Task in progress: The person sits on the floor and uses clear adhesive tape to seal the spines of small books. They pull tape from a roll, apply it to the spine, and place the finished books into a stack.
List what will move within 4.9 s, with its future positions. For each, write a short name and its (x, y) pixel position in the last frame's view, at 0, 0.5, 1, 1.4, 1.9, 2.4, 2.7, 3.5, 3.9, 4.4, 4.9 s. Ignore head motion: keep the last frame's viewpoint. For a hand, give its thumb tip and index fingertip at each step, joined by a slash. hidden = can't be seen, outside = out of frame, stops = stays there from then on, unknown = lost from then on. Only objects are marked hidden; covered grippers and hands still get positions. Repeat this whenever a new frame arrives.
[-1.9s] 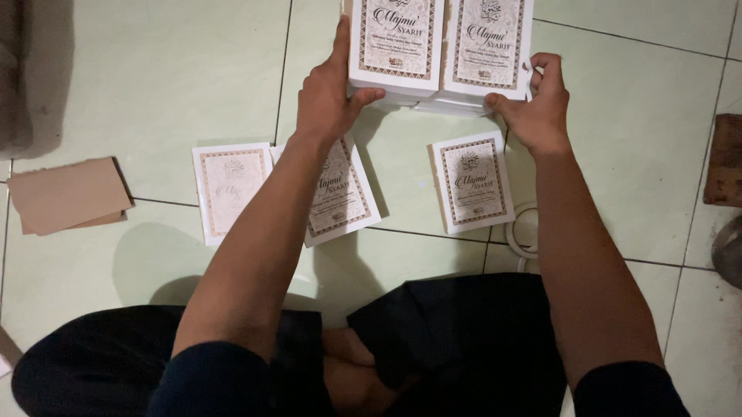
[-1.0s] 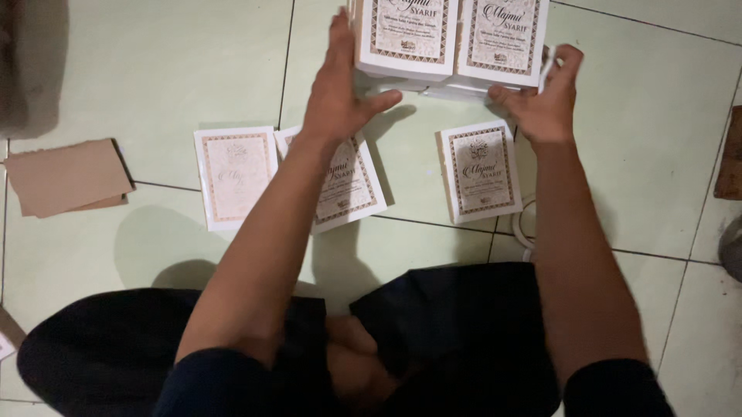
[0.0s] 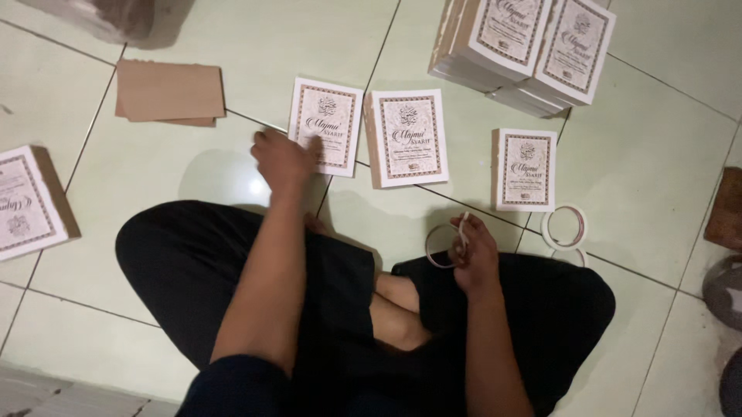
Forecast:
nearly empty thin tape roll: (445, 244) (443, 244) (446, 240) (451, 240) (449, 238) (449, 240) (447, 238) (475, 202) (499, 199) (507, 265) (520, 278)
small white Majmu Syarif book: (325, 127) (335, 134) (396, 112) (409, 150) (413, 141) stops
left hand: (319, 147)/(277, 137) (325, 163)/(311, 155) (407, 152)/(395, 138) (455, 212)/(457, 162) (443, 203)/(441, 147) (451, 229)/(456, 222) (452, 208)/(459, 212) (462, 121)/(467, 121) (466, 141)/(468, 140) (471, 213)/(475, 213) (474, 225)/(475, 234)
right hand: (464, 229)/(464, 224) (465, 229)/(465, 222) (467, 228)/(465, 218) (471, 232)/(471, 219) (466, 223)/(464, 218) (445, 226)/(446, 219) (449, 218)/(451, 208) (478, 201)/(476, 195) (483, 225)/(487, 217) (528, 287)/(526, 278) (531, 302)/(533, 292)

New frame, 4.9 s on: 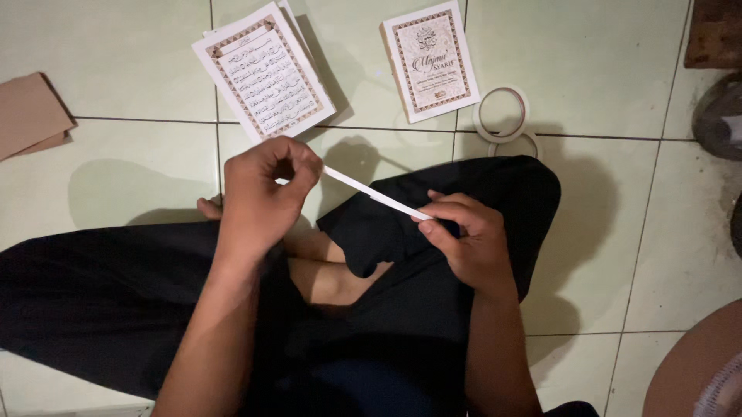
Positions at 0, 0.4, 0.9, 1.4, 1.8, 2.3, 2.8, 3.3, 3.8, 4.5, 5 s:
nearly empty thin tape roll: (400, 206) (416, 222) (472, 240) (630, 236) (564, 250) stops
full white tape roll: (501, 115) (501, 115) (501, 115) (501, 115) (501, 115) (528, 116) (369, 140) (227, 176) (230, 183) (238, 227) (243, 246)
left hand: (309, 167)/(314, 177) (331, 180)/(321, 159) (465, 235)/(478, 235) (405, 270)/(403, 256) (351, 236)/(349, 230) (338, 235)/(337, 228) (313, 223)/(256, 136) (219, 255)/(114, 132) (156, 220)/(157, 143) (233, 321)/(147, 178) (216, 303)/(178, 192)
right hand: (420, 229)/(420, 216) (443, 233)/(441, 220) (499, 230)/(496, 229) (665, 239)/(659, 243) (580, 167)/(596, 167) (540, 107)/(549, 103) (375, 160)/(409, 164) (260, 253)/(263, 217) (249, 253)/(251, 223) (236, 309)/(240, 280) (219, 305)/(242, 272)

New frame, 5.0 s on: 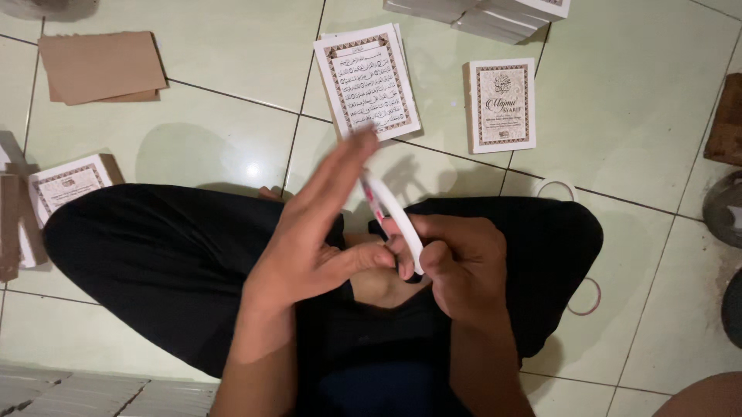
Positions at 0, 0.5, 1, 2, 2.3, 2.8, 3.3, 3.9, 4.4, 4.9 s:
full white tape roll: (393, 222) (383, 218) (399, 214) (396, 222) (403, 215) (408, 217) (403, 214) (400, 217) (427, 195) (412, 206)
left hand: (395, 263)/(385, 162) (354, 184)/(356, 185) (379, 193)/(385, 156) (375, 185)/(390, 170) (377, 190)/(391, 175) (380, 190)/(396, 175) (374, 186)/(391, 174) (381, 188)/(392, 154) (412, 235)/(417, 222) (409, 222)/(406, 225)
right hand: (437, 260)/(392, 244) (422, 277)/(395, 245) (416, 264)/(398, 238) (421, 278)/(404, 237) (428, 263)/(413, 229) (435, 264)/(424, 241) (432, 256)/(422, 237) (420, 273)/(418, 220) (414, 253)/(432, 208) (410, 240)/(418, 204)

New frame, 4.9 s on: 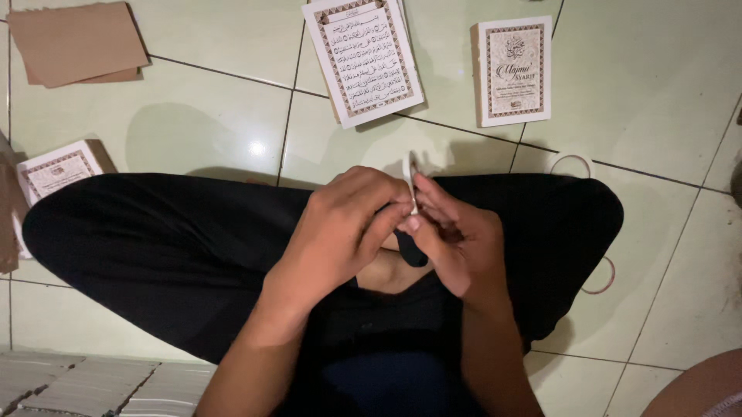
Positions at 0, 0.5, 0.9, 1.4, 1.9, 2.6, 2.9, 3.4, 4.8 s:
full white tape roll: (412, 191) (421, 188) (434, 154) (426, 145) (422, 145) (417, 144) (415, 146) (411, 145) (438, 164)
left hand: (407, 210)/(405, 212) (403, 94)/(405, 99) outside outside outside outside outside outside (399, 114)/(416, 96)
right hand: (412, 226)/(419, 186) (423, 183)/(423, 180) (434, 134)/(428, 140) (428, 122)/(425, 129) (426, 122)/(422, 129) (424, 122)/(420, 129) (423, 122)/(419, 129) (421, 116)/(420, 127) (456, 139)/(453, 143)

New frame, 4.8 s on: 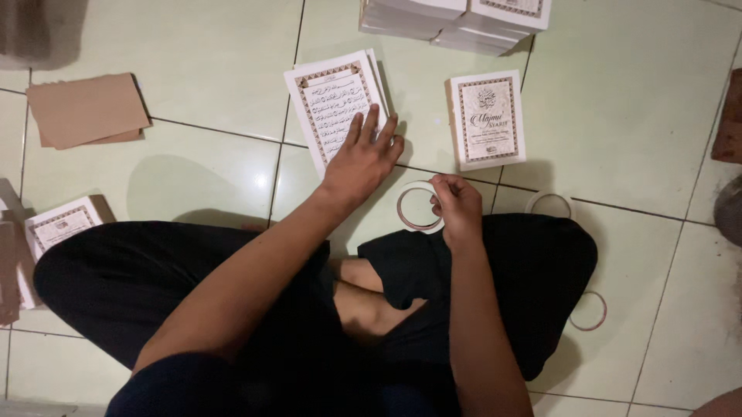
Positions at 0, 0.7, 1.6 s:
small white Majmu Syarif book: (340, 116) (302, 86) (366, 91)
left hand: (380, 164)/(396, 148) (244, 81)/(239, 61) (342, 137)/(342, 133)

